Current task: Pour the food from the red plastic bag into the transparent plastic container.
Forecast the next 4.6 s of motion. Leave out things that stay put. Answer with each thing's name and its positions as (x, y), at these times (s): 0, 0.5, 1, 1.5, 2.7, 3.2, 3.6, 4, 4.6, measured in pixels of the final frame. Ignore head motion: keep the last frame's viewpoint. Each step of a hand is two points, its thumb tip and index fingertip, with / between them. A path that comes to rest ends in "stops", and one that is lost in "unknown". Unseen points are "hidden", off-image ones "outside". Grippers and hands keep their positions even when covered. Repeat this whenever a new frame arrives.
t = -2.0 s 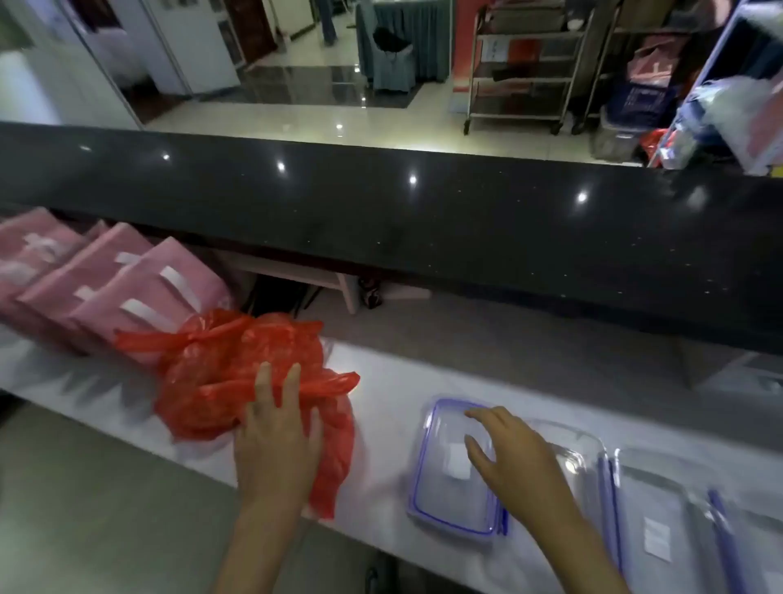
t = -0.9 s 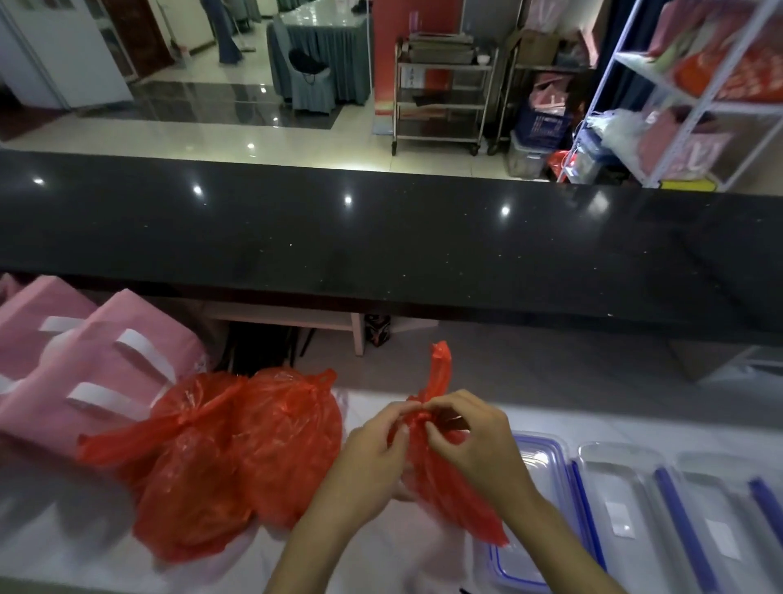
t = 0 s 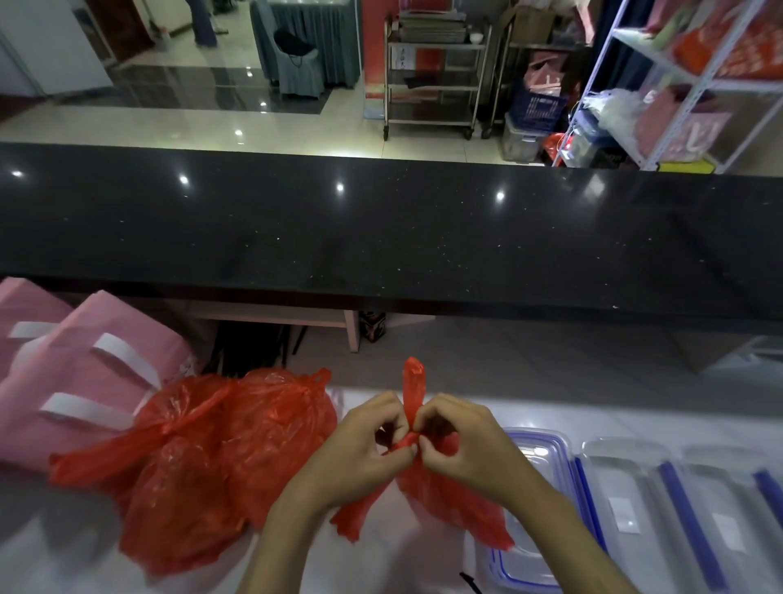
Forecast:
red plastic bag: (443, 486) (442, 489) (435, 469) (442, 474) (450, 462) (454, 471) (443, 484) (428, 459) (434, 444)
left hand: (411, 443)/(393, 443) (408, 449)/(405, 444) (415, 423)/(405, 422) (407, 440)/(385, 443) (418, 421)/(414, 433) (432, 423)/(453, 402) (419, 421)/(424, 420) (401, 434)/(394, 434) (412, 413)/(407, 397)
right hand: (421, 441)/(416, 433) (426, 439)/(422, 430) (425, 420)/(411, 412) (419, 419)/(423, 418) (463, 389)/(463, 405) (448, 388)/(454, 421) (423, 459)/(424, 434) (470, 385)/(478, 383) (459, 397)/(471, 382)

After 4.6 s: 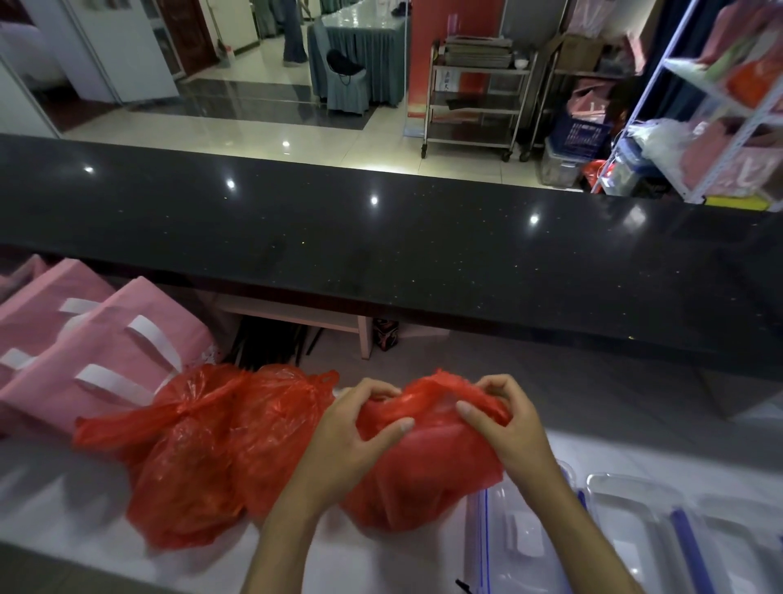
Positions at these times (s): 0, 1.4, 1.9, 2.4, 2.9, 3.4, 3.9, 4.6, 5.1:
red plastic bag: (426, 453) (570, 454) (762, 554) (725, 545) (652, 526) (665, 531) (701, 530) (707, 528) (724, 560)
left hand: (406, 419)/(403, 403) (598, 420)/(590, 412) (749, 479)/(772, 493) (726, 587)/(688, 552) (672, 589)/(660, 588) (667, 561)/(621, 571) (662, 526)/(639, 495) (646, 564)/(690, 556) (677, 554)/(681, 555)
right hand: (457, 410)/(470, 397) (635, 531)/(632, 504) outside outside/(782, 578) outside/(737, 568) outside/(732, 538) (746, 586)/outside (733, 586)/(720, 541) (765, 571)/(765, 583)

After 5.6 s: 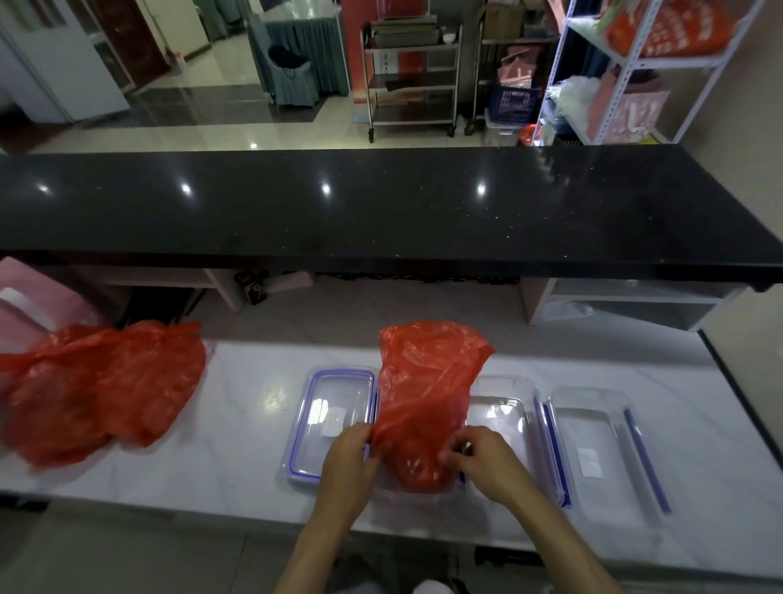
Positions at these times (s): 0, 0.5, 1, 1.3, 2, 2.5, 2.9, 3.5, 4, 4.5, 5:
red plastic bag: (425, 398) (414, 388) (429, 380) (424, 371) (411, 387) (430, 368) (435, 344) (462, 338) (471, 328) (477, 331) (467, 337)
left hand: (384, 441)/(389, 437) (386, 424)/(363, 380) (399, 437)/(407, 438) (397, 410)/(402, 409) (390, 448)/(400, 436) (373, 383)/(373, 386) (373, 358)/(371, 359) (442, 455)/(427, 379) (399, 391)/(408, 383) (394, 369)/(401, 359) (443, 397)/(408, 333)
right hand: (440, 457)/(444, 461) (463, 410)/(462, 420) (477, 405)/(469, 399) (436, 451)/(438, 414) (477, 403)/(470, 408) (476, 412)/(473, 413) (492, 384)/(472, 374) (495, 371)/(483, 355) (492, 370)/(484, 359) (484, 379)/(480, 379) (471, 384)/(472, 358)

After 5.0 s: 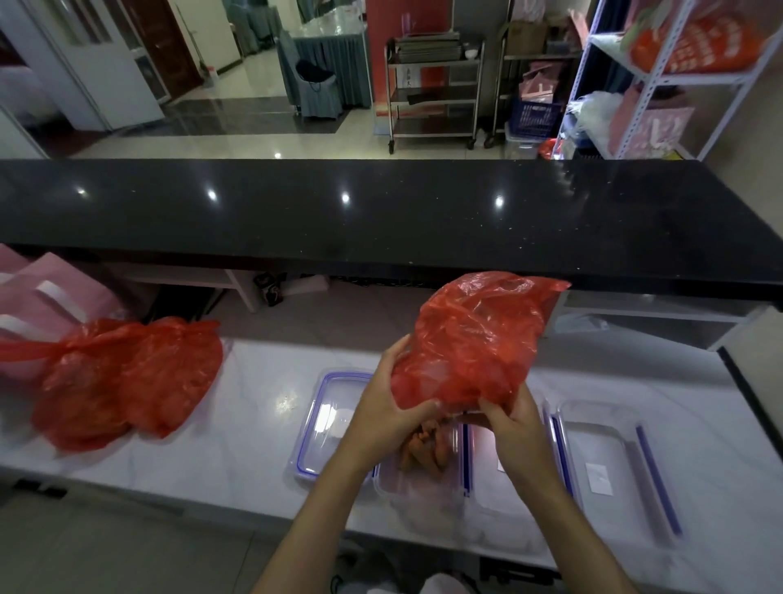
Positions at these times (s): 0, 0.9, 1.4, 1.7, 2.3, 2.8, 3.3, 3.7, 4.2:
red plastic bag: (475, 343) (372, 360) (325, 374) (327, 358) (378, 392) (390, 396) (409, 346) (416, 338) (413, 341)
left hand: (449, 400)/(417, 337) (330, 351)/(355, 360) (292, 365)/(308, 361) (329, 378)/(325, 364) (355, 392)/(352, 372) (326, 369)/(336, 352) (337, 359)/(348, 325) (344, 333)/(343, 326) (334, 349)/(324, 327)
right hand: (477, 390)/(480, 364) (442, 422)/(483, 362) (412, 382)/(409, 369) (376, 390)/(366, 388) (457, 347)/(452, 335) (438, 347)/(440, 346) (494, 341)/(503, 336) (500, 346)/(490, 338) (484, 345)/(483, 331)

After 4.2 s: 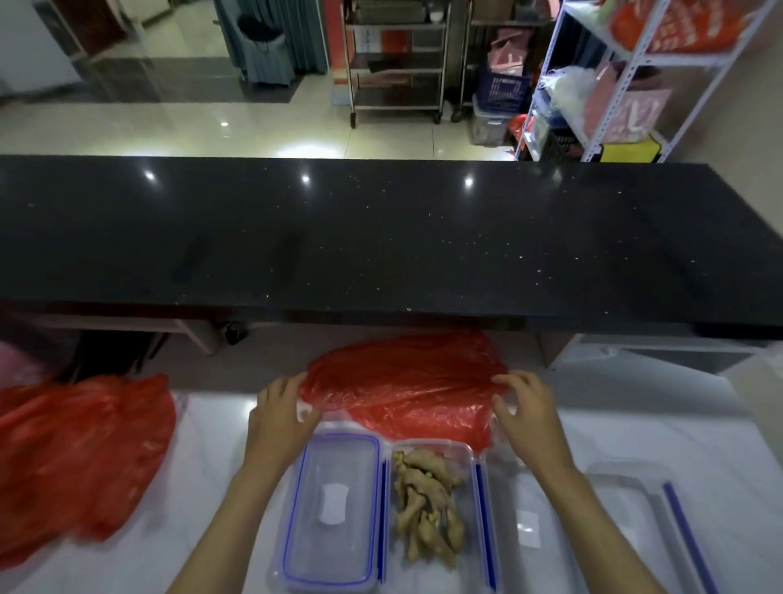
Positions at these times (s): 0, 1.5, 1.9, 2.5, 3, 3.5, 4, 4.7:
red plastic bag: (104, 453) (102, 459) (149, 460) (163, 470) (159, 474) (158, 478) (163, 478) (163, 486)
left hand: (317, 409)/(302, 380) (94, 416)/(89, 417) (87, 433)/(83, 432) (118, 426)/(122, 419) (108, 434)/(109, 434) (103, 447)/(93, 442) (101, 434)/(105, 427) (126, 446)/(140, 414)
right hand: (498, 401)/(495, 382) (130, 451)/(132, 420) (114, 419)/(108, 400) (126, 430)/(123, 415) (143, 424)/(130, 425) (147, 429)/(131, 431) (170, 410)/(158, 415) (118, 463)/(144, 420)

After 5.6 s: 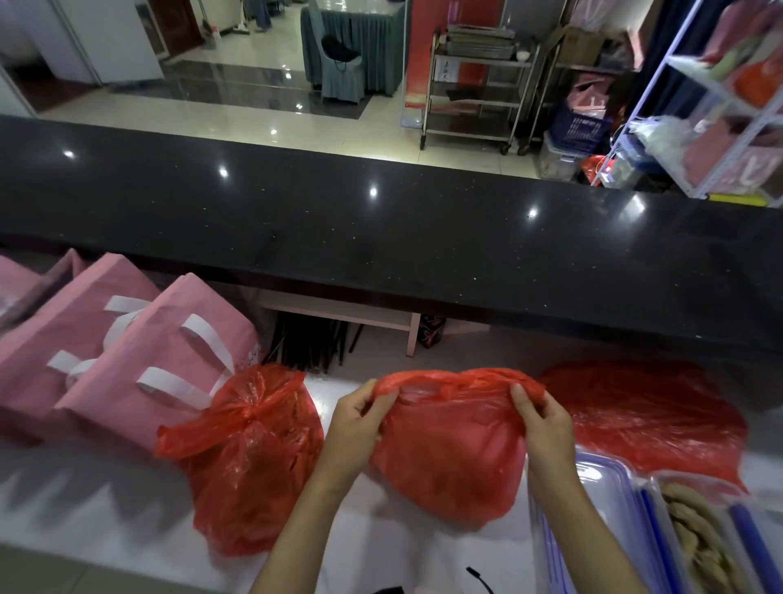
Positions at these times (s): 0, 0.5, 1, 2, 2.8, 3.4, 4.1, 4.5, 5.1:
red plastic bag: (453, 443) (453, 445) (448, 481) outside outside outside outside outside outside
left hand: (393, 389)/(404, 393) (374, 385)/(382, 394) (443, 439)/(449, 415) outside outside outside outside outside outside
right hand: (512, 385)/(507, 385) (540, 387)/(533, 382) (475, 438)/(459, 415) outside outside outside outside outside outside

